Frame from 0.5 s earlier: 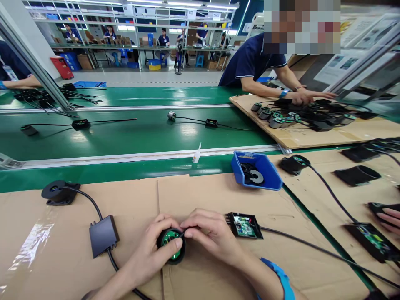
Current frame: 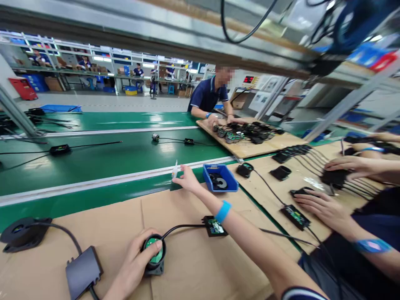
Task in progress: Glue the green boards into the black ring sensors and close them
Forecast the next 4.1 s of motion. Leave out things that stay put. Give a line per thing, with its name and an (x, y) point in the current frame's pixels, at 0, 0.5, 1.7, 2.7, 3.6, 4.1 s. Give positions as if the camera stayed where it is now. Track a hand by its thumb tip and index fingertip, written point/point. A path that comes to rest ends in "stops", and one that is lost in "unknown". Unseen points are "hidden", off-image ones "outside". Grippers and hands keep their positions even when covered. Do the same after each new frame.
black ring sensor with green board and cabled open box: (154, 253) (154, 252) (156, 250) (159, 253) (161, 256) (157, 256)
small white glue bottle with nozzle: (175, 172) (179, 196) (189, 225) (201, 236) (199, 229) (204, 227)
left hand: (162, 239)/(162, 243) (158, 235)/(157, 231) (158, 247)/(165, 241) (160, 255)/(167, 248) (179, 277)/(169, 247) (159, 262)/(169, 245)
right hand: (174, 172)/(177, 166) (174, 193)/(170, 184) (192, 220)/(179, 216) (202, 231)/(196, 227) (200, 223)/(193, 218) (205, 220)/(197, 211)

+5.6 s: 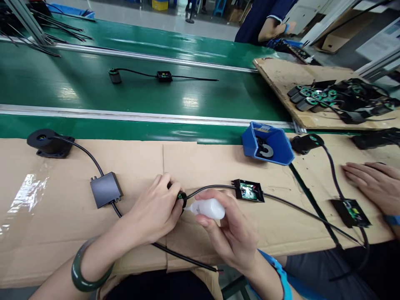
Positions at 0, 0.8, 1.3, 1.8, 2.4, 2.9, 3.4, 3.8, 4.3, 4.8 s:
black ring sensor with green board and cabled open box: (177, 197) (179, 198) (179, 197) (179, 198) (178, 198) (177, 199) (186, 202) (189, 206) stops
small white glue bottle with nozzle: (208, 208) (205, 212) (204, 210) (205, 206) (207, 208) (223, 204) (245, 175) (232, 207) (223, 203) (226, 204)
left hand: (179, 198)/(183, 200) (181, 198)/(182, 201) (180, 198)/(181, 202) (180, 198)/(183, 200) (179, 197)/(183, 199) (179, 195)/(183, 197) (204, 228)/(195, 190) (205, 233)/(199, 195) stops
right hand: (199, 214)/(198, 197) (194, 216)/(193, 199) (193, 211)/(193, 200) (197, 208)/(197, 198) (200, 210)/(200, 198) (216, 207)/(219, 193) (262, 174)/(248, 165) (230, 212)/(230, 197) (221, 204)/(221, 189) (225, 206)/(224, 192)

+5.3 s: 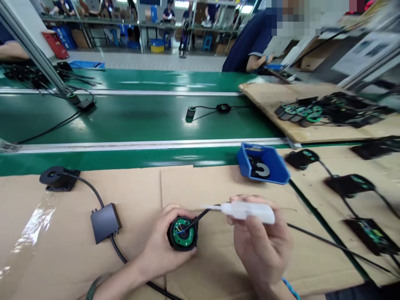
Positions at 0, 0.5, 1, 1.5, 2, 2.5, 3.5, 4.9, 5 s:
black ring sensor with green board and cabled open box: (182, 233) (183, 221) (184, 224) (186, 224) (183, 215) (184, 217) (187, 228) (192, 222) (193, 222)
small white glue bottle with nozzle: (246, 212) (205, 146) stops
black notched ring cover: hidden hidden hidden hidden hidden hidden (169, 195) (192, 222) (192, 222)
left hand: (192, 248)/(194, 221) (187, 233)/(188, 210) (184, 234)/(189, 210) (188, 230)/(189, 212) (257, 162)/(261, 161) (265, 167)/(263, 162) (165, 193)/(167, 192) (195, 233)/(198, 213) (198, 234)/(197, 214)
right hand: (250, 213)/(249, 203) (201, 140)/(201, 140) (198, 181)/(194, 181) (201, 213)/(204, 219) (190, 215)/(195, 210) (189, 214)/(193, 208) (205, 217)/(202, 219) (208, 217)/(205, 221) (208, 217)/(205, 221)

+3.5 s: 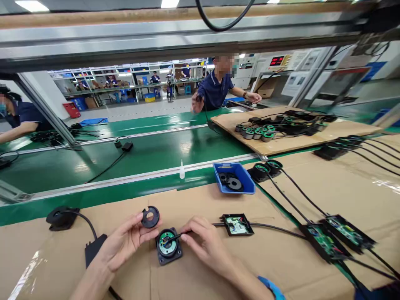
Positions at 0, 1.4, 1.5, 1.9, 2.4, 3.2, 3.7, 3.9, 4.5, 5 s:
black ring sensor with green board and cabled open box: (168, 247) (170, 239) (170, 239) (171, 239) (171, 239) (171, 238) (171, 242) (172, 241) (175, 246) (173, 246)
black notched ring cover: (150, 217) (168, 238) (168, 238) (169, 240) (169, 242) (170, 241) (171, 240) (171, 239) (175, 247) (173, 247)
left hand: (147, 215)/(149, 214) (171, 248)/(172, 228) (173, 248)/(173, 230) (174, 251)/(173, 240) (170, 255)/(174, 243) (174, 251)/(176, 244) (173, 250)/(178, 241) (169, 247)/(181, 241) (176, 242)/(181, 223) (177, 245)/(180, 229)
right hand: (183, 234)/(182, 236) (185, 234)/(183, 238) (185, 233)/(183, 238) (186, 234)/(183, 236) (186, 234)/(183, 237) (188, 233)/(183, 234) (182, 255)/(177, 248) (175, 254)/(174, 228) (176, 252)/(175, 227) (173, 255)/(173, 226)

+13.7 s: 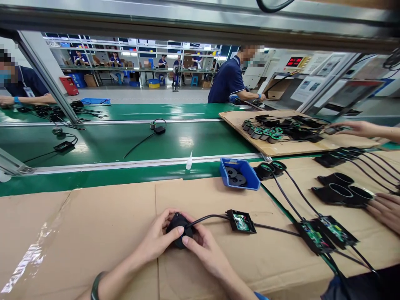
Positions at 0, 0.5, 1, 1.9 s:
left hand: (185, 229)/(182, 216) (185, 231)/(180, 216) (184, 239)/(180, 220) (184, 226)/(183, 215)

